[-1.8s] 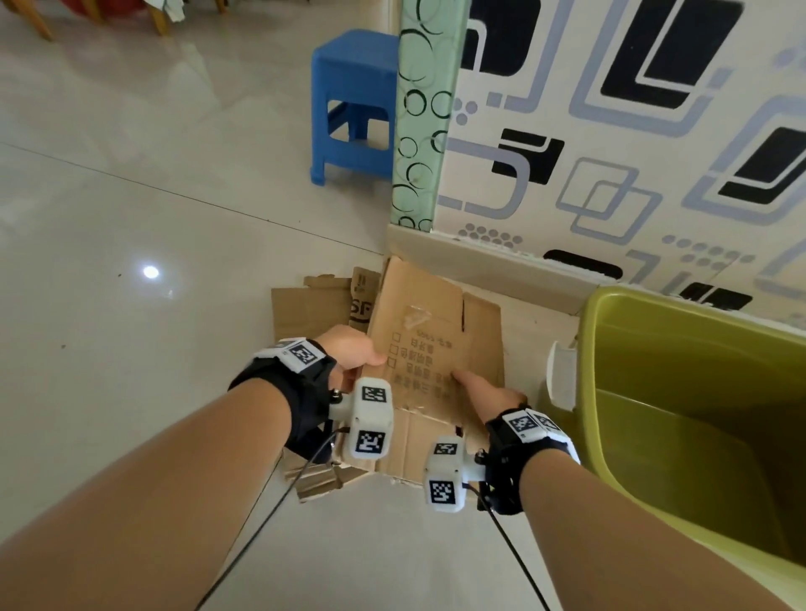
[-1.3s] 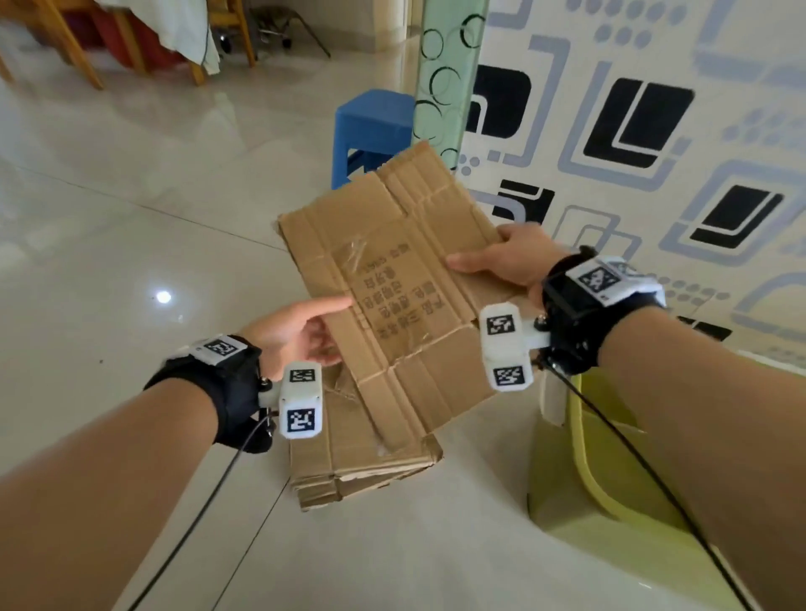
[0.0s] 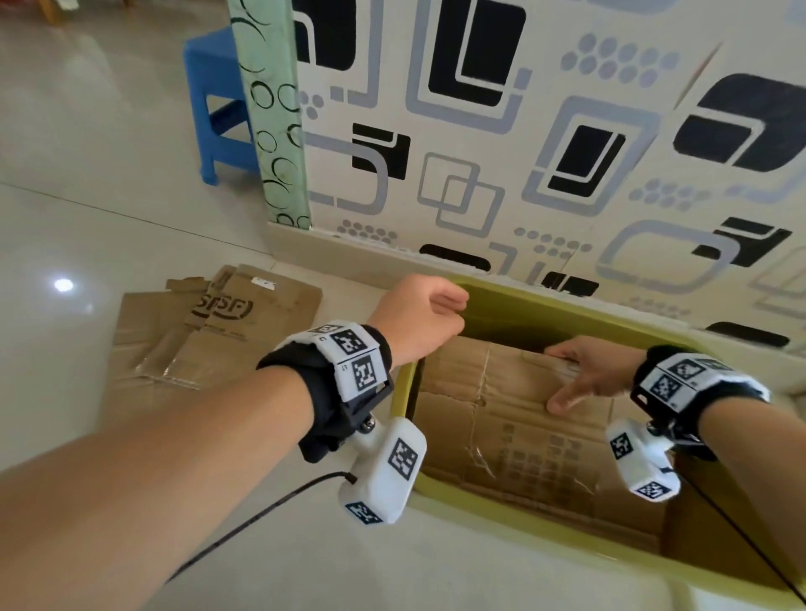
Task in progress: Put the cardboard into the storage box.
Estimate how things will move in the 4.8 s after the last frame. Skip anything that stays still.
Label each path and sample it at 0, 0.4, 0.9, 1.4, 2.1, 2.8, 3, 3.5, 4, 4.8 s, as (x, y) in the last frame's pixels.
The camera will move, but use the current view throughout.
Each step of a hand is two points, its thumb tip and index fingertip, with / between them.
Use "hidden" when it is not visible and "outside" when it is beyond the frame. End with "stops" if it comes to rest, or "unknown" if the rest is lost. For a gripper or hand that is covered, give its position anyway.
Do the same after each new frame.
flattened cardboard with Chinese print: (535, 443) (547, 457) (538, 459) (527, 465) (521, 477) (529, 460) stops
flattened cardboard with SF logo: (230, 328) (230, 328) (230, 328) (230, 328) (230, 328) (230, 328) (230, 328) (230, 328) (246, 332) (505, 328)
left hand: (461, 321)/(472, 298) (508, 332)/(506, 328) (494, 341)/(489, 343) (516, 359)/(497, 366) (504, 392)/(476, 388) (410, 226)/(421, 222) (306, 241)/(309, 239) (207, 312)/(202, 314) (208, 319)/(191, 332) (406, 254)/(404, 231)
right hand: (546, 414)/(540, 386) (546, 419)/(535, 393) (545, 421)/(537, 394) (548, 410)/(579, 394) (548, 463)/(537, 407) (506, 284)/(524, 298) (417, 227)/(431, 245) (271, 303)/(275, 318) (257, 345)/(287, 351) (600, 311)/(568, 287)

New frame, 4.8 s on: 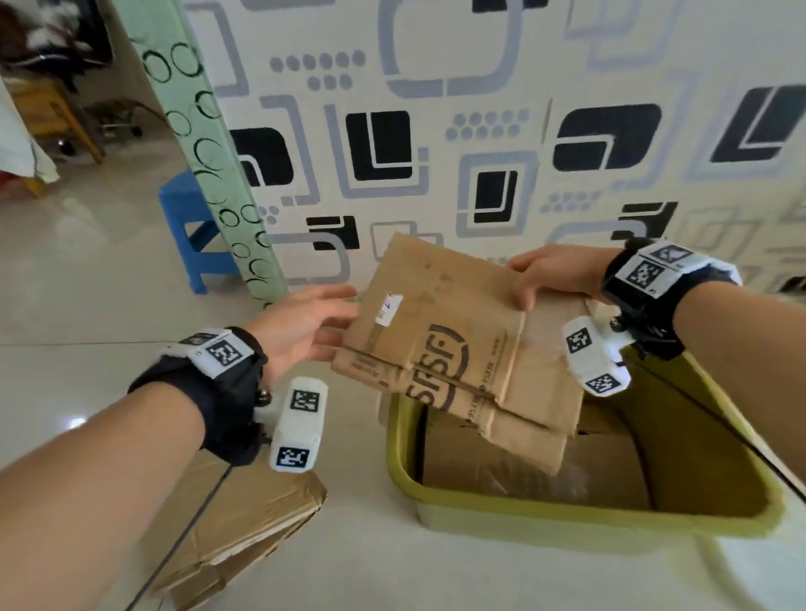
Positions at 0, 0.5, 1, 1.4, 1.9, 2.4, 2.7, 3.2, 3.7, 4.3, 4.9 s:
flattened cardboard with SF logo: (463, 346) (546, 444) (549, 465) (538, 466) (521, 450) (521, 450) (521, 450) (521, 450) (521, 450) (521, 450) hidden
plain flattened cardboard: (233, 517) (233, 517) (233, 517) (233, 517) (233, 517) (233, 517) (233, 517) (232, 480) (278, 273) (542, 390) (540, 449)
left hand: (364, 313)/(361, 295) (450, 347)/(455, 343) (495, 405)/(486, 408) (487, 419)/(475, 420) (420, 299)/(428, 303) (165, 410)/(158, 415) (160, 471)/(139, 489) (170, 478)/(164, 489) (169, 335)/(194, 338) (435, 298)/(440, 300) (500, 378)/(494, 360)
right hand: (524, 313)/(501, 300) (571, 400)/(562, 398) (570, 440)/(560, 412) (578, 479)/(554, 427) (514, 373)/(541, 375) (269, 327)/(283, 340) (247, 431)/(268, 431) (233, 453)/(281, 444) (311, 265)/(316, 230) (579, 354)/(552, 325) (559, 407)/(531, 375)

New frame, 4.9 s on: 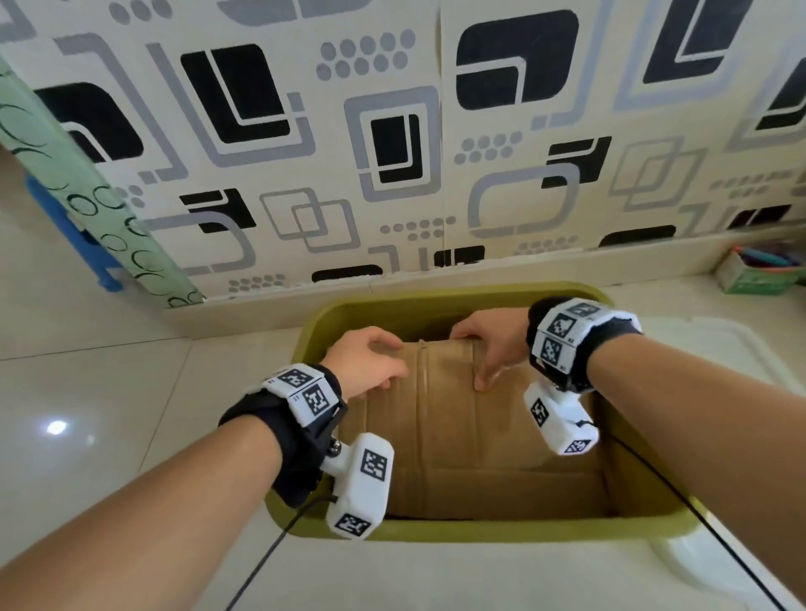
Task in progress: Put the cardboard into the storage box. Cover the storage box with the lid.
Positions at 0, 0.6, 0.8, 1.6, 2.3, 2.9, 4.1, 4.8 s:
plain flattened cardboard: (472, 431) (470, 444) (466, 452) (459, 454) (459, 454) (459, 454) hidden hidden
white plastic lid with handle: (730, 428) (730, 428) (730, 428) (730, 428) (725, 443) (740, 340) (459, 417) (466, 404)
left hand: (410, 366)/(406, 345) (418, 428)/(402, 384) (415, 442)/(402, 390) (492, 288)/(488, 293) (630, 313)/(594, 308) (598, 263)/(595, 264) (291, 388)/(281, 373) (310, 399)/(301, 397)
right hand: (478, 390)/(452, 356) (502, 463)/(484, 406) (502, 462)/(485, 410) (510, 280)/(526, 284) (716, 414)/(732, 415) (719, 323)/(750, 325) (456, 405)/(453, 369) (494, 358)/(504, 338)

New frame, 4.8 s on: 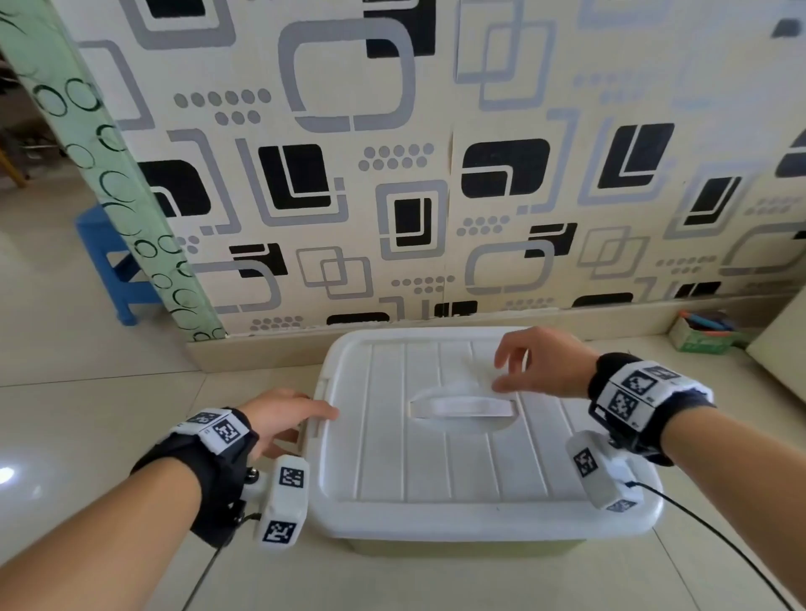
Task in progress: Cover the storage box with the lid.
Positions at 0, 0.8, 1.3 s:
right hand: (491, 388)/(498, 373) (575, 392)/(619, 397) (575, 379)/(618, 382)

